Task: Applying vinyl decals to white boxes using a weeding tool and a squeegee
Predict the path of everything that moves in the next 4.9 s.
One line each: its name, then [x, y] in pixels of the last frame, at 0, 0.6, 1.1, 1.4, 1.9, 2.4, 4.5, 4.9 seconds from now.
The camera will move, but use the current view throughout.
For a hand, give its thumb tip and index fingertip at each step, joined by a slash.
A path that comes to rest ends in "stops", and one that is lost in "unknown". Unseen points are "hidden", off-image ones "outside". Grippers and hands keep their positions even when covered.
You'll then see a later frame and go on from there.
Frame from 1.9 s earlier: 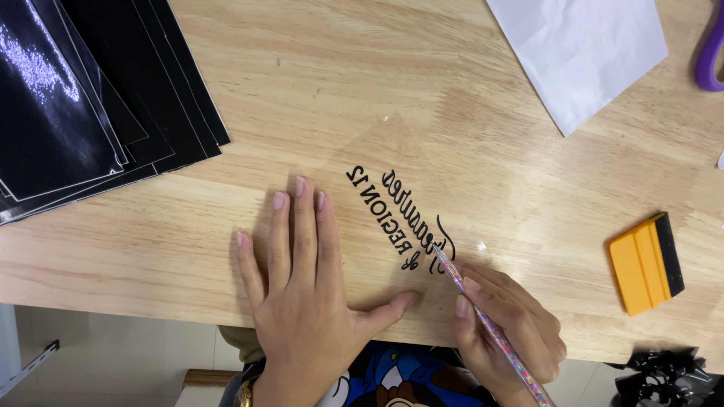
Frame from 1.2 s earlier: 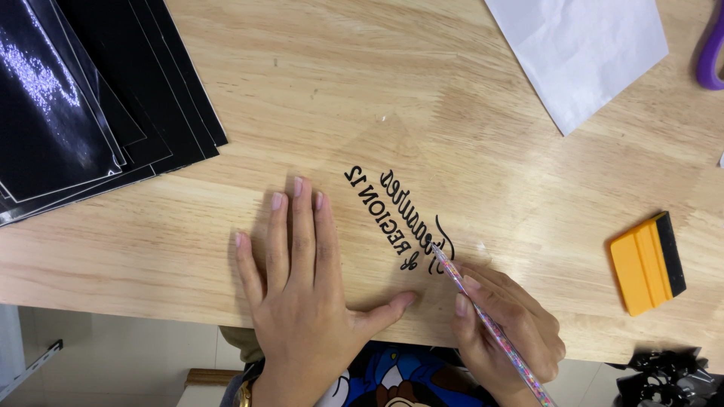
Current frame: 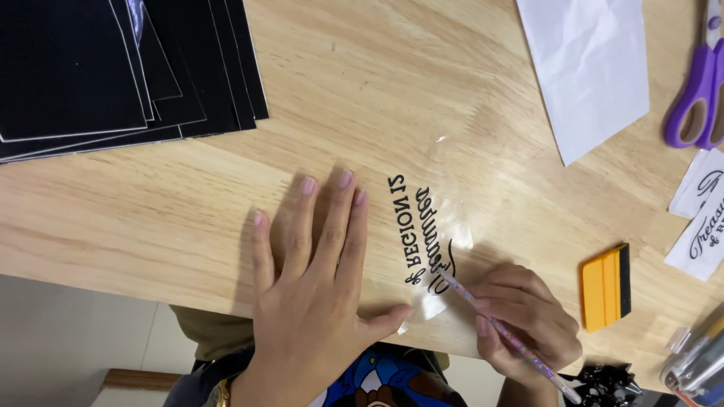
pink patterned weeding pen: [509, 336] [509, 333] [461, 337] [468, 337] [482, 344] [493, 308] outside outside
right hand: [477, 314]/[479, 305] [477, 307]/[481, 300] [448, 315]/[450, 316] [456, 320]/[458, 315] [470, 324]/[473, 319] [446, 279]/[473, 288] outside outside

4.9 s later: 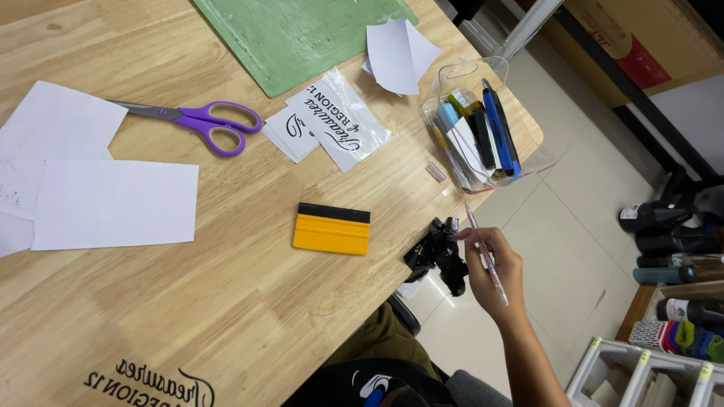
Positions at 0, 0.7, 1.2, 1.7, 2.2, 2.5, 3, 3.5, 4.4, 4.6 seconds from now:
pink patterned weeding pen: [486, 254] [488, 269] [487, 273] [478, 282] [474, 289] [476, 289] [485, 287] [508, 276] stops
right hand: [473, 246]/[469, 248] [465, 256]/[466, 259] [463, 257]/[467, 259] [447, 298]/[461, 274] [457, 314]/[453, 281] [454, 312]/[455, 279] [461, 303]/[465, 278] [487, 275]/[491, 266] [483, 279]/[489, 268] [483, 280]/[487, 269]

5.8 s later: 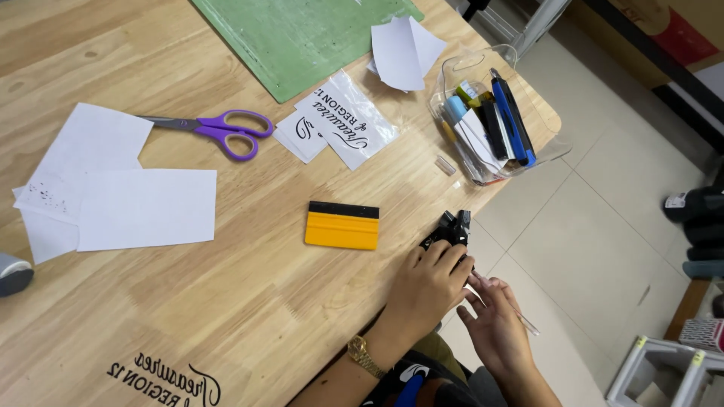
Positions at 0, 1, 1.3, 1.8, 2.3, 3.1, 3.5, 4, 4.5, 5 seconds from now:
pink patterned weeding pen: [506, 302] [514, 291] [535, 287] [493, 289] [492, 288] [521, 300] outside outside [533, 276] [494, 264]
left hand: [466, 290]/[467, 264] [449, 263]/[453, 271] [444, 296]/[467, 252] [443, 261]/[444, 273] [446, 261]/[447, 270] [458, 288]/[456, 265] [518, 346]/[512, 377] [458, 355]/[460, 377] [436, 278]/[446, 272] [437, 267]/[444, 258]
right hand: [482, 280]/[493, 289] [501, 272]/[510, 277] [527, 271]/[528, 276] [467, 280]/[482, 277] [463, 279]/[481, 280] [495, 290]/[511, 285] [339, 387]/[341, 396] [348, 389]/[359, 389] [504, 259]/[520, 262] [474, 253]/[486, 255]

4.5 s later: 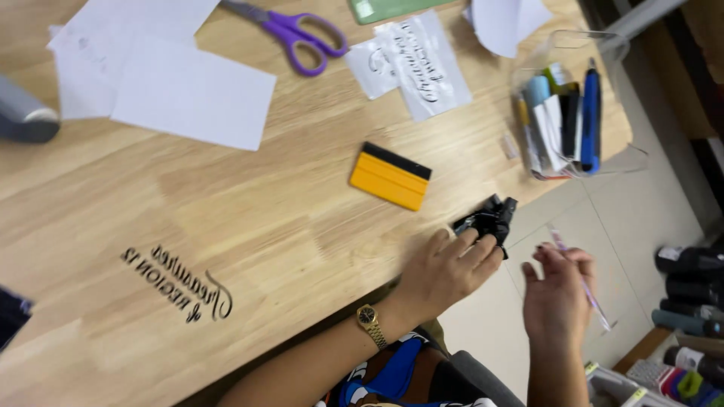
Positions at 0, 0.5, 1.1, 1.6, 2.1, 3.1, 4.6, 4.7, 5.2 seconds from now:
pink patterned weeding pen: [580, 278] [544, 256] [527, 269] [478, 161] [468, 157] [445, 149] stops
white rectangular backing sheet: [195, 94] [195, 94] [195, 94] [195, 94] [195, 94] [296, 113] [263, 258] [224, 288] [122, 283]
right hand: [549, 254]/[568, 261] [520, 240]/[534, 245] [522, 252]/[522, 245] [493, 170]/[466, 149] [401, 134]/[390, 122] [307, 166]/[303, 117] [298, 228]/[306, 236] [275, 248]/[266, 255] [292, 215]/[276, 169]

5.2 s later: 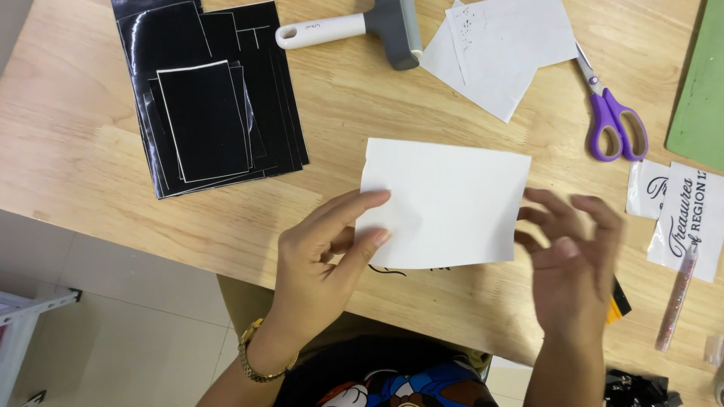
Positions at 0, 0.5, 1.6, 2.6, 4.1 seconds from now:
black lettering decal on clear transfer tape: [405, 269] hidden hidden hidden [423, 229]
white rectangular backing sheet: [441, 205] [420, 217] [411, 251] [414, 341] [413, 241]
orange squeegee with black felt edge: [618, 303] [618, 303] [618, 303] [618, 303] [411, 257]
left hand: [384, 234]/[384, 198] [360, 237]/[362, 212] [365, 262]/[361, 225] [348, 327]/[375, 322] [385, 329]/[376, 285]
right hand: [553, 249]/[575, 210] [477, 230]/[477, 216] [466, 261]/[453, 247] [485, 287]/[479, 277] [410, 259]/[424, 217]

